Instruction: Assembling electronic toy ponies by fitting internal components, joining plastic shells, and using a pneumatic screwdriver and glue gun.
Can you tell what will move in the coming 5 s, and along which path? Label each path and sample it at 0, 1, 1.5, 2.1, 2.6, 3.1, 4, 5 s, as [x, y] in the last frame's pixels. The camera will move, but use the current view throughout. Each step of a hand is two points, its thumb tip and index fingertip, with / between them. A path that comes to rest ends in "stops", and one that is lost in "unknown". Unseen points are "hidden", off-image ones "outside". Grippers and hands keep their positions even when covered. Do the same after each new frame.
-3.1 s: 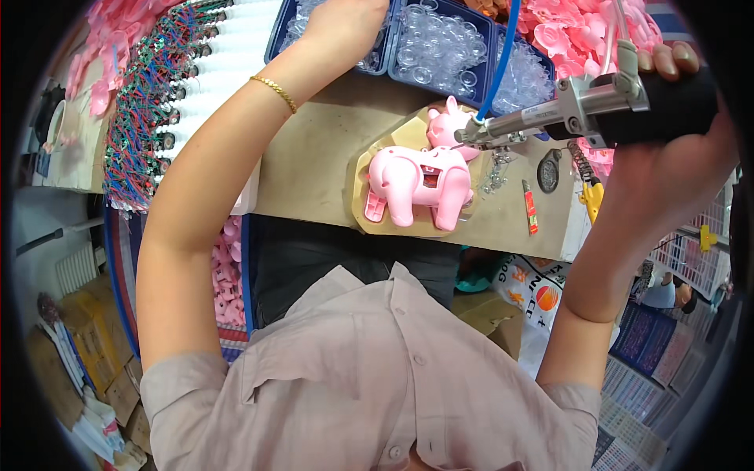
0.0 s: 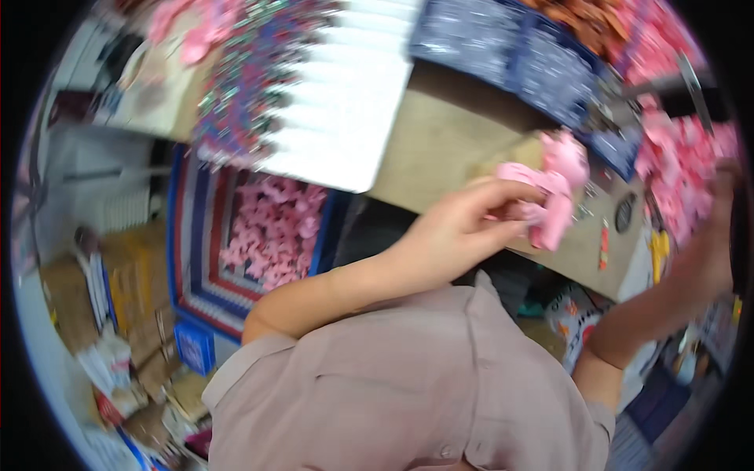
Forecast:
assembled pink toy pony: [549, 188] [568, 184] [568, 192] [545, 181] [521, 185] [511, 192] [540, 244] hidden
clear plastic dome: hidden hidden hidden [496, 118] [469, 143] [446, 155] [497, 283] hidden
left hand: [520, 223]/[532, 191] [522, 209]/[547, 179] [514, 219]/[540, 187] [508, 188]/[515, 154] [514, 223]/[503, 176] [506, 275]/[499, 191] [477, 262]/[492, 219] [303, 260]/[308, 244]

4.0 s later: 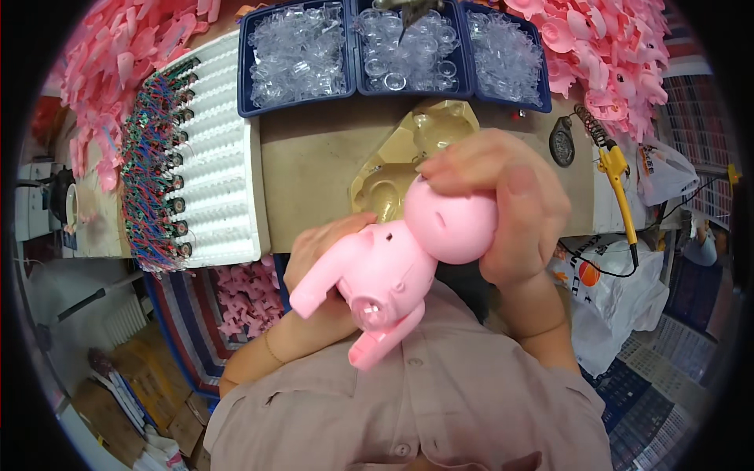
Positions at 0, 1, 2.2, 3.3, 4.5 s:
pink pony shell half: hidden hidden [516, 41] [409, 185] [418, 181]
orange motor gearbox: hidden hidden outside [346, 169] [448, 233]
left hand: [386, 279]/[377, 235] [275, 319]/[277, 302] outside [329, 182]/[328, 162] [417, 263]/[432, 210]
right hand: [529, 178]/[443, 182] [472, 122]/[470, 107] [538, 25]/[538, 21] [438, 217]/[423, 178] [453, 281]/[459, 188]

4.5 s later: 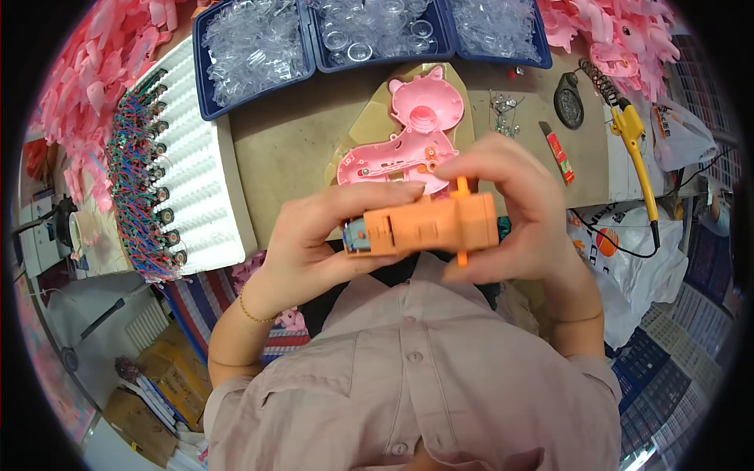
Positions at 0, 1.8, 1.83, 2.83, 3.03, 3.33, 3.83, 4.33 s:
orange motor gearbox: [424, 224] [406, 162] stops
colored wire harness with switch and LED: hidden [119, 150] [121, 147] [219, 184] [167, 194] [206, 244] [334, 182] [342, 211]
left hand: [396, 258]/[406, 195] [125, 159]/[121, 165] [127, 157]/[123, 164] [181, 186]/[178, 162] [145, 186]/[134, 161] [156, 225]/[148, 193] [290, 197]/[295, 166] [308, 218]/[302, 209]
right hand: [436, 279]/[436, 166] [494, 150]/[489, 138] [495, 152]/[490, 140] [368, 219]/[355, 217] [401, 216]/[387, 210] [367, 254]/[355, 246] [424, 235]/[427, 181] [391, 273]/[388, 265]

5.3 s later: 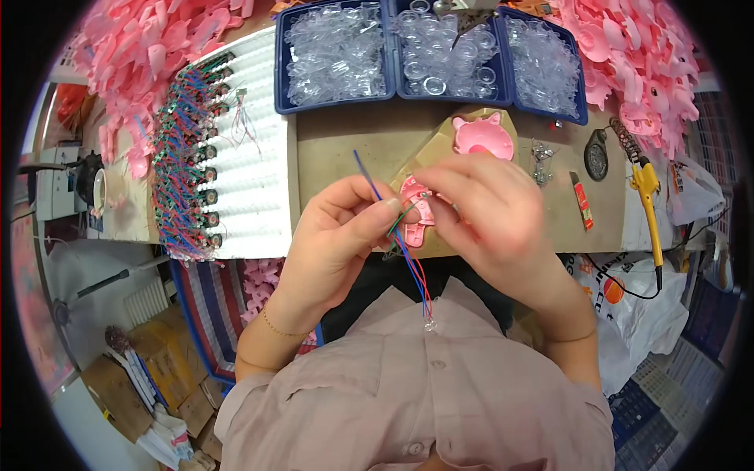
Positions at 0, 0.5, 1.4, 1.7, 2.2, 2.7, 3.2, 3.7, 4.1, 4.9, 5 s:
colored wire harness with switch and LED: [403, 241] [424, 218] [426, 187] [394, 175] [394, 211] [410, 197] [405, 201] [405, 201] [405, 201] [407, 197] [414, 192]
yellow soldering gun: [644, 184] [644, 184] [644, 184] [645, 190] [615, 247] [533, 300] [511, 292] [500, 291] [503, 289] [548, 272] [546, 268]
left hand: [382, 204]/[390, 202] [402, 214]/[403, 203] [421, 195]/[418, 182] [421, 216]/[422, 202] [426, 240]/[440, 223] [438, 225]/[434, 220] [434, 224]/[429, 224] [439, 225]/[431, 225] [440, 225]/[433, 224] [437, 227]/[435, 216] [442, 223]/[436, 218]
right hand: [437, 208]/[424, 174] [454, 178]/[437, 172] [618, 225]/[622, 211] [649, 193]/[661, 174] [649, 273]/[652, 238] [538, 345]/[576, 302] [505, 337]/[540, 307] [511, 328]/[508, 284] [503, 326]/[518, 284] [547, 331]/[590, 295] [545, 324]/[590, 286]

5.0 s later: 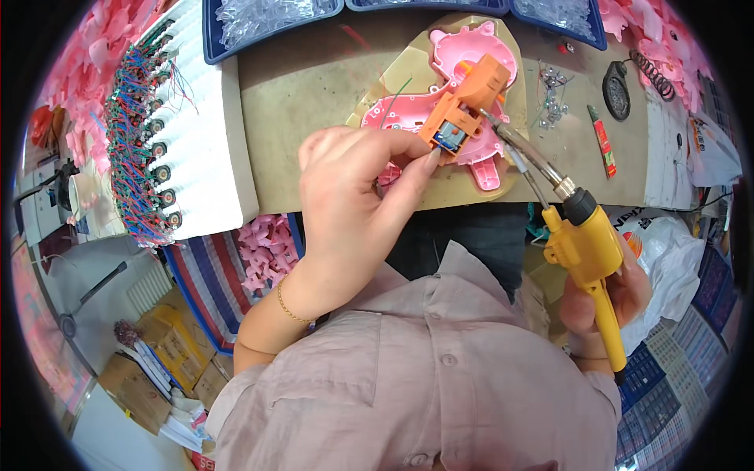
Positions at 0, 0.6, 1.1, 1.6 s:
colored wire harness with switch and LED: [383, 127] [398, 119] [398, 118] [388, 158]
yellow soldering gun: [584, 243] [552, 245] [571, 247] [582, 236]
left hand: [427, 166]/[417, 160] [425, 160]/[417, 159] [424, 165]/[415, 160] [385, 130]/[327, 52]
right hand: [567, 305]/[628, 262] [539, 302]/[596, 263] [559, 316]/[620, 262] [571, 311]/[620, 252]

